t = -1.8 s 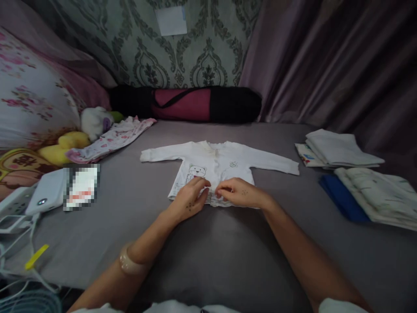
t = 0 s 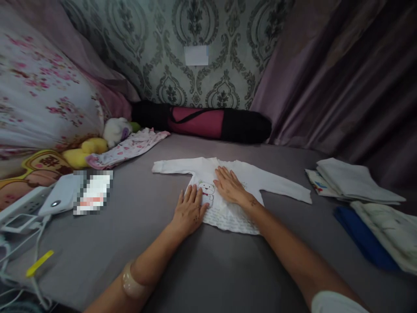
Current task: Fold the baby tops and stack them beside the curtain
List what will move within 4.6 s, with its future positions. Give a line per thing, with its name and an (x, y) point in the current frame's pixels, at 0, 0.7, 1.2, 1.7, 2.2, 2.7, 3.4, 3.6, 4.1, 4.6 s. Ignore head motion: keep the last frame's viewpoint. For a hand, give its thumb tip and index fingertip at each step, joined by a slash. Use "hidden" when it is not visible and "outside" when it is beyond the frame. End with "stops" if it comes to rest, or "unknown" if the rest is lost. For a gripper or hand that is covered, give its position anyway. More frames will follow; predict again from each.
left hand: (208, 203)/(203, 189) (205, 196)/(202, 190) (204, 199)/(203, 194) (210, 203)/(210, 191) (215, 213)/(212, 195) (212, 204)/(207, 190) (208, 200)/(203, 190) (186, 180)/(192, 181) (185, 181)/(190, 178) (220, 211)/(224, 200)
right hand: (217, 180)/(217, 170) (223, 202)/(201, 191) unknown

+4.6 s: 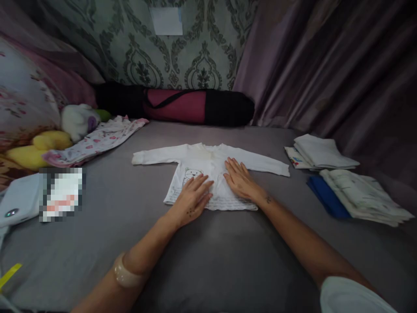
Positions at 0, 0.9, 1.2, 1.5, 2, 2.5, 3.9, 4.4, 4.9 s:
white baby top with bear print: (212, 174) (212, 174) (212, 174) (215, 175) (218, 177) hidden (225, 177) (222, 176) hidden
left hand: (209, 193)/(212, 183) (213, 205)/(217, 195) (214, 201)/(218, 195) (219, 197)/(222, 197) (233, 164)/(237, 160) (246, 167)/(239, 151) (220, 143)/(217, 148) (212, 149)/(206, 146) unknown
right hand: (224, 176)/(224, 164) (225, 203)/(217, 187) (273, 157)/(268, 156) (281, 164)/(284, 164) (282, 165)/(283, 165) unknown

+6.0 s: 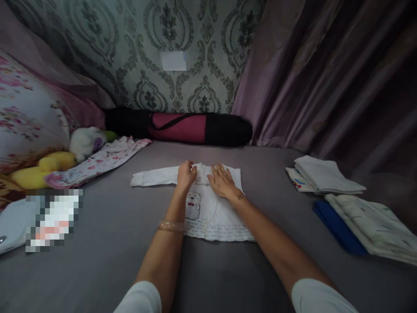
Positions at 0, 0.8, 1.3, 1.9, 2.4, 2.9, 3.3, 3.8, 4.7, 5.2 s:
left hand: (194, 167)/(193, 164) (191, 165)/(194, 164) (223, 178)/(221, 185) (234, 186)/(224, 190) (231, 200)/(225, 198) (229, 186)/(217, 199) (212, 152)/(199, 170) (155, 158)/(158, 162) (137, 175)/(136, 176) (133, 176)/(129, 169)
right hand: (210, 176)/(213, 167) (193, 180)/(196, 170) (199, 192)/(192, 191) (204, 202)/(201, 207) unknown

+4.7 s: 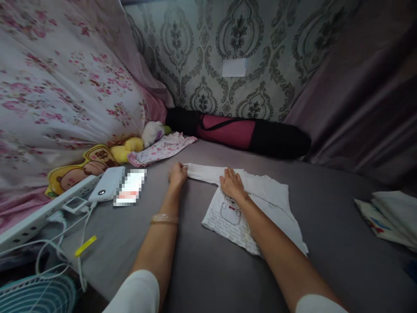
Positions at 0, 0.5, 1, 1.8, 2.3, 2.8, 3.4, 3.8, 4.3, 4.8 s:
white baby top with bear print: (251, 209) (250, 209) (252, 209) (255, 213) (260, 216) (259, 215) (256, 213) stops
left hand: (185, 168)/(184, 168) (182, 168)/(179, 161) (188, 168)/(188, 166) (187, 168)/(189, 166) (219, 154)/(216, 141) (245, 173)/(248, 163) (220, 168)/(222, 165) (226, 176)/(230, 169) (229, 182)/(232, 174) (228, 183)/(232, 176)
right hand: (222, 177)/(226, 170) (221, 177)/(225, 169) (203, 180)/(204, 171) (221, 190)/(220, 182) (250, 176)/(242, 173) (265, 178)/(256, 177) (260, 180)/(255, 175) (265, 181)/(261, 179) (270, 191)/(267, 185) (269, 194)/(263, 188)

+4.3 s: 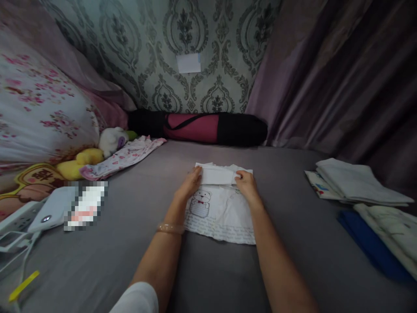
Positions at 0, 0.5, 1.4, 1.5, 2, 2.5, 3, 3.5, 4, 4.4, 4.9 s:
right hand: (236, 178)/(233, 173) (235, 180)/(230, 176) (203, 178)/(202, 168) (204, 177)/(205, 168) (214, 177)/(217, 170) (228, 174)/(228, 168) (234, 178)/(236, 171) (263, 194)/(260, 187) (229, 219)/(225, 202) (231, 266)/(220, 235) (274, 242)/(259, 234)

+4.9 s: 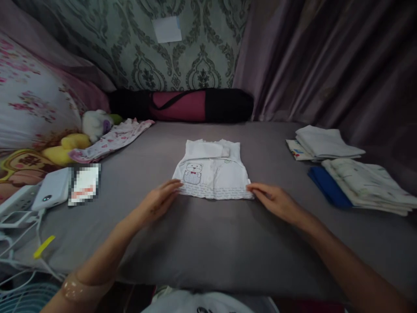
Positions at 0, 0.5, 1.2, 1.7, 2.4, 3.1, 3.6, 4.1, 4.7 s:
white baby top with bear print: (212, 170) (211, 169) (212, 169) (211, 166) (214, 155) stops
left hand: (175, 194)/(185, 185) (170, 186)/(181, 182) (166, 186)/(179, 182) (176, 175)/(182, 172) (189, 147)/(193, 145) (215, 150)/(217, 142) (213, 149)/(216, 148) (213, 139)/(216, 138) (197, 134)/(197, 133)
right hand: (255, 192)/(244, 189) (251, 195)/(242, 189) (251, 192)/(242, 184) (249, 178)/(241, 177) (241, 153)/(236, 151) (239, 155)/(232, 154) (240, 160)/(232, 160) (243, 143)/(241, 144) (241, 144)/(240, 143)

